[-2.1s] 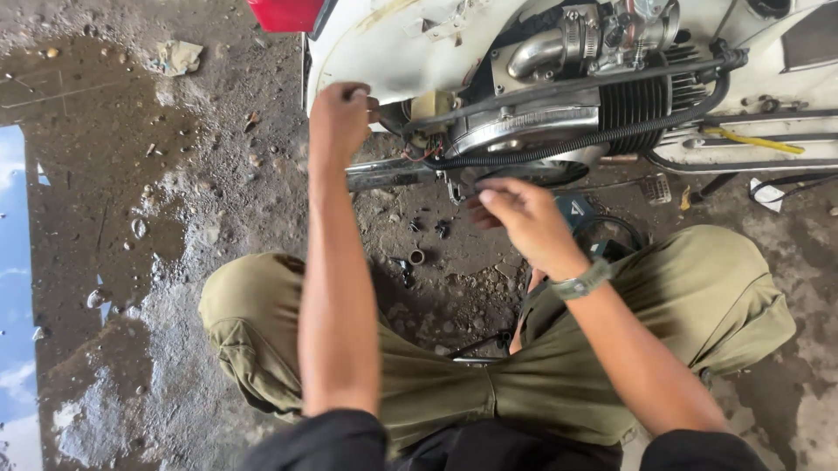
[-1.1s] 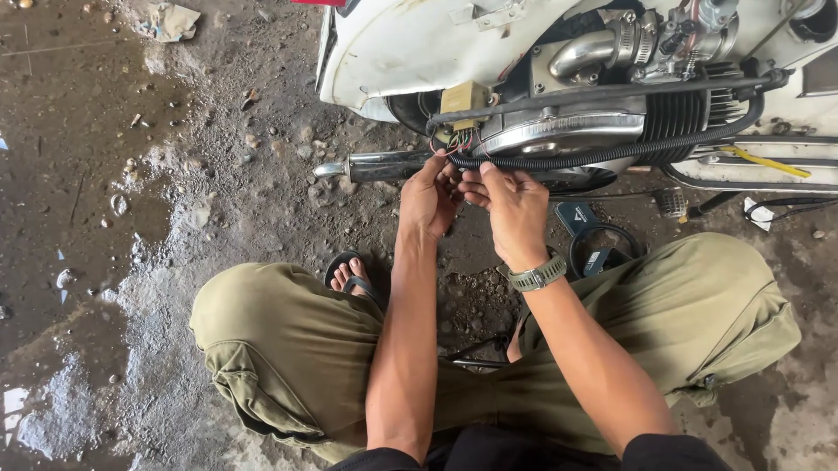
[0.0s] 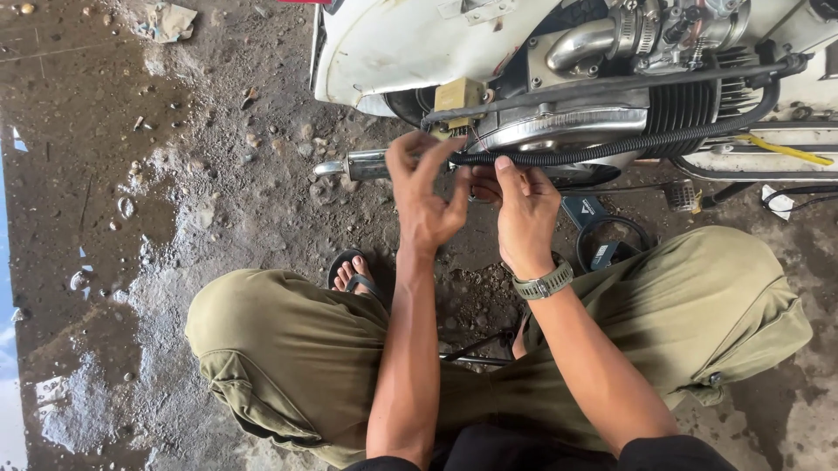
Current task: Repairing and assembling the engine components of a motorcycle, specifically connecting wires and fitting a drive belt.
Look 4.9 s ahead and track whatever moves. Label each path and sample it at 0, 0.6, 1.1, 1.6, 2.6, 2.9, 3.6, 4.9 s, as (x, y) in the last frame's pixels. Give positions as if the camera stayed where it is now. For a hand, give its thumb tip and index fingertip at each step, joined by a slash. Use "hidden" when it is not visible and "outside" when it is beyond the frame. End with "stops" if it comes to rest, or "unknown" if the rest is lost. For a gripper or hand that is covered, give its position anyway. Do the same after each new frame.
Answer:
left hand: (460, 164)/(465, 139) (477, 162)/(479, 146) (479, 160)/(476, 145) (479, 154)/(470, 142) (476, 153)/(467, 140) (476, 162)/(453, 135) (477, 147)/(466, 139) (429, 162)/(423, 149)
right hand: (500, 157)/(494, 168) (506, 168)/(502, 177) (495, 161)/(490, 170) (505, 170)/(502, 176) (492, 157)/(487, 162) (494, 156)/(487, 165) (501, 145)/(497, 157) (484, 198)/(484, 202)

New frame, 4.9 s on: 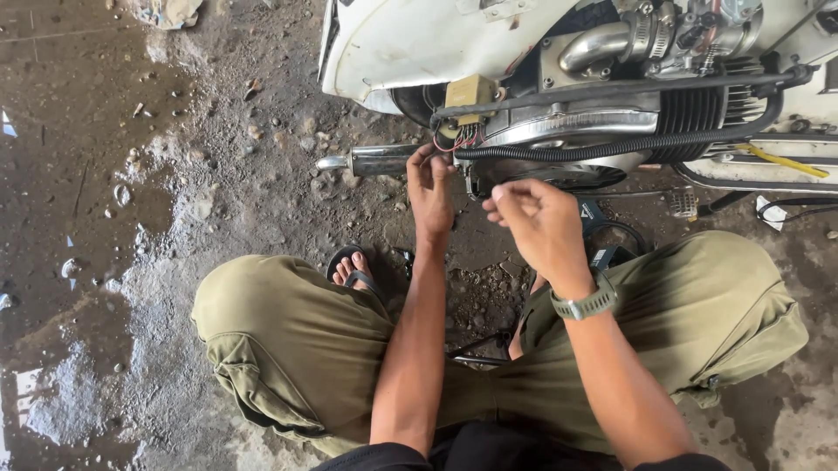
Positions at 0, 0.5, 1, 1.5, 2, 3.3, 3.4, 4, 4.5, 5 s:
black corrugated wire conduit: (631, 145) (634, 137) (636, 139) (618, 138) (612, 103) (601, 91) (602, 90) (617, 86) (621, 93) (614, 99)
left hand: (437, 157)/(430, 144) (451, 161)/(455, 154) (455, 154)/(461, 149) (454, 154)/(460, 150) (456, 154)/(466, 156) (452, 147)/(464, 170) (468, 155)/(469, 172) (553, 127)/(560, 106) (569, 128)/(576, 110) (566, 130)/(571, 112)
right hand: (492, 193)/(492, 198) (494, 156)/(502, 148) (481, 154)/(491, 149) (566, 159)/(603, 129) (682, 115)/(686, 112) (635, 112)/(658, 102) (633, 111)/(653, 104) (706, 96)/(683, 103) (781, 101)/(743, 125) (773, 112)/(733, 111)

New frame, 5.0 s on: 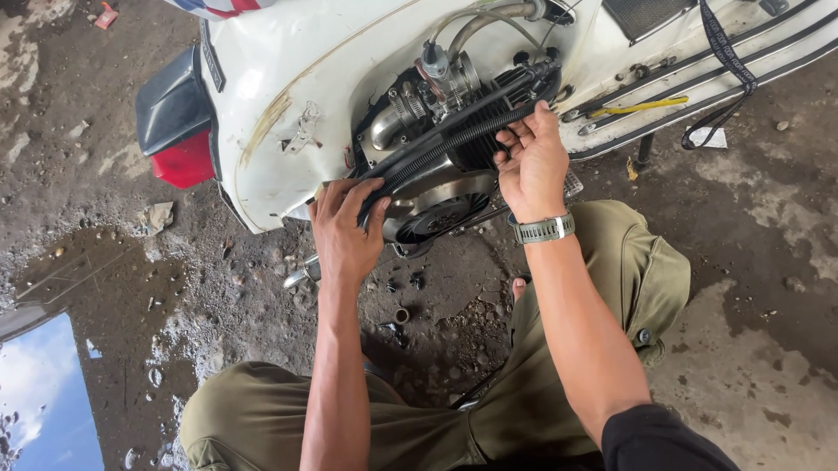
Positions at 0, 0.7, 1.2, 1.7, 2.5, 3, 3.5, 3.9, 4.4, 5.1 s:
black corrugated wire conduit: (463, 135) (479, 148) (474, 153) (485, 168) stops
black-handled scissors: hidden hidden hidden hidden hidden (618, 230) (618, 230) (627, 238) (642, 171) (573, 91)
thin black zip tie tail: hidden hidden hidden hidden hidden hidden hidden (553, 34) (586, 6) (584, 0)
left hand: (386, 195)/(380, 182) (387, 199)/(378, 180) (400, 212)/(400, 199) (444, 274)/(445, 261) (437, 299)/(435, 278) (427, 298)/(425, 276) (461, 292)/(462, 278) (540, 186)/(542, 178) (565, 33)/(557, 15) (558, 25)/(550, 26)
right hand: (538, 104)/(518, 114) (533, 136)/(526, 138) (501, 151)/(489, 152) (450, 256)/(449, 251) (437, 266)/(433, 255) unknown

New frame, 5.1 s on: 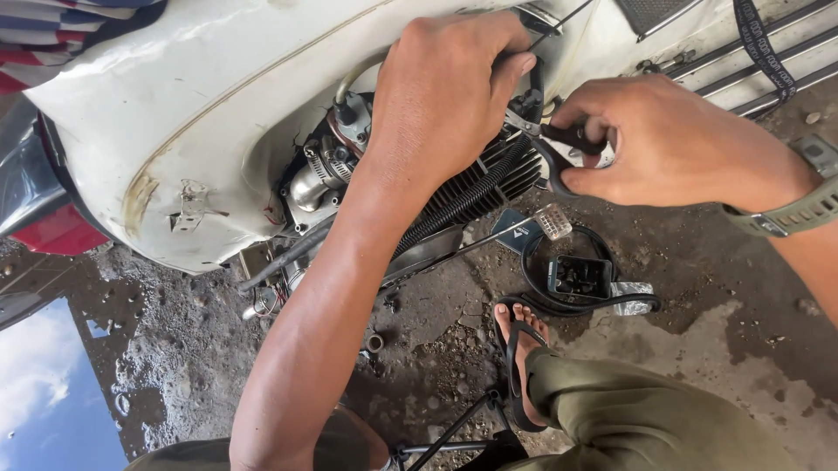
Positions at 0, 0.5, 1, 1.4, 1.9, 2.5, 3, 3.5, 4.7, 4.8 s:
black-handled scissors: (550, 141) (561, 103) (554, 101) (667, 106) (643, 259) (643, 273) (643, 290) stops
smooth black spark plug cable with cap: (314, 237) (314, 237) (314, 237) (314, 237) (314, 237) (387, 224) (397, 202) (394, 200) (385, 210) (384, 207)
thin black zip tie tail: (563, 21) (551, 33) (556, 31) (526, 203) (512, 286) hidden hidden hidden hidden hidden
left hand: (524, 62)/(512, 64) (526, 60)/(513, 67) (530, 47)/(512, 64) (528, 140)/(528, 146) (519, 306)/(515, 298) (486, 137)/(479, 115) (480, 136)/(468, 150) (479, 133)/(471, 150) (469, 144)/(463, 139) (468, 144)/(463, 140)
right hand: (569, 179)/(564, 129) (589, 121)/(547, 82) (585, 89)/(539, 85) (697, 151)/(658, 84) (626, 282)/(644, 267) (644, 267)/(650, 267) (509, 147)/(492, 98) (495, 135)/(482, 124) (503, 132)/(471, 111) (503, 131)/(476, 104)

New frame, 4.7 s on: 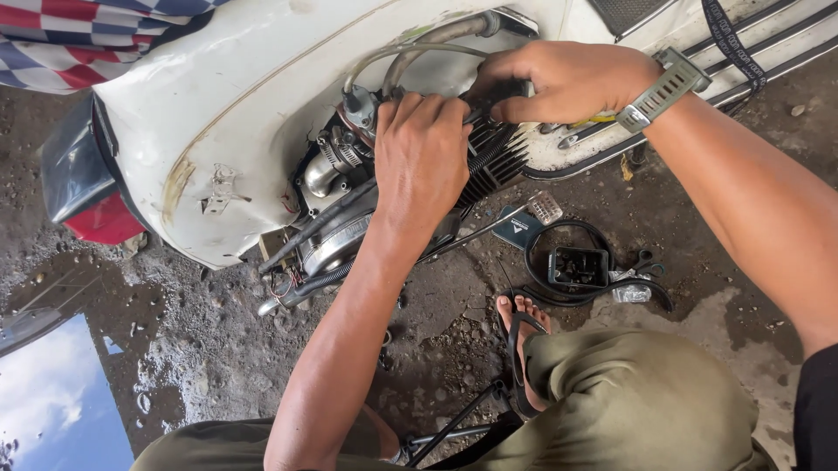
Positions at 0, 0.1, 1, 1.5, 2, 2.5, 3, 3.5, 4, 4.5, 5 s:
left hand: (463, 128)/(458, 123) (463, 128)/(458, 124) (463, 126)/(459, 122) (461, 121)/(455, 130) (463, 127)/(459, 121) (462, 125)/(456, 129) (458, 120)/(454, 131) (462, 125)/(454, 131) (481, 125)/(466, 110) (493, 102)/(469, 114) (427, 110)/(429, 95)
right hand: (493, 115)/(465, 99) (492, 114)/(469, 93) (503, 113)/(489, 83) (484, 105)/(495, 111) (493, 112)/(487, 109) (496, 111)/(467, 101) (491, 122)/(476, 102) (478, 110)/(497, 99) (504, 121)/(492, 86) (507, 112)/(497, 88) (576, 91)/(570, 58)

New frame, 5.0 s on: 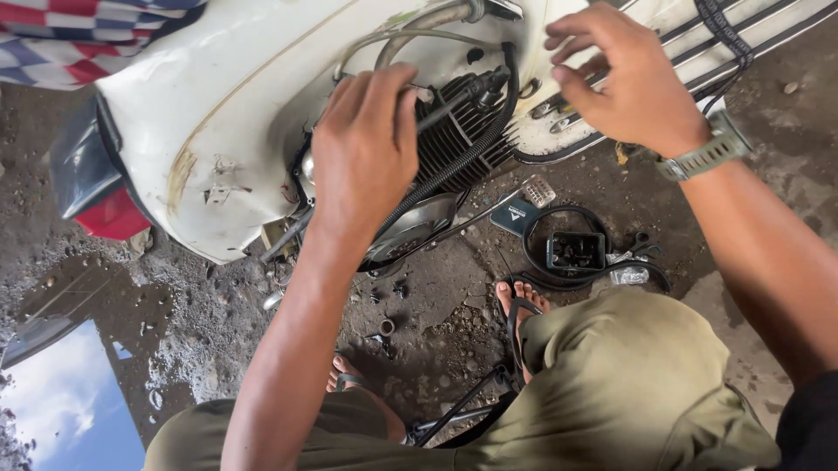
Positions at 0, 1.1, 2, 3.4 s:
smooth black spark plug cable with cap: (380, 157) (380, 157) (372, 171) (349, 178)
left hand: (410, 91)/(412, 77) (270, 303)/(284, 282) (276, 230)/(271, 209) (205, 251)/(200, 238)
right hand: (556, 69)/(548, 37) (389, 299)/(380, 275) (423, 152)/(409, 131) (403, 178)/(393, 169)

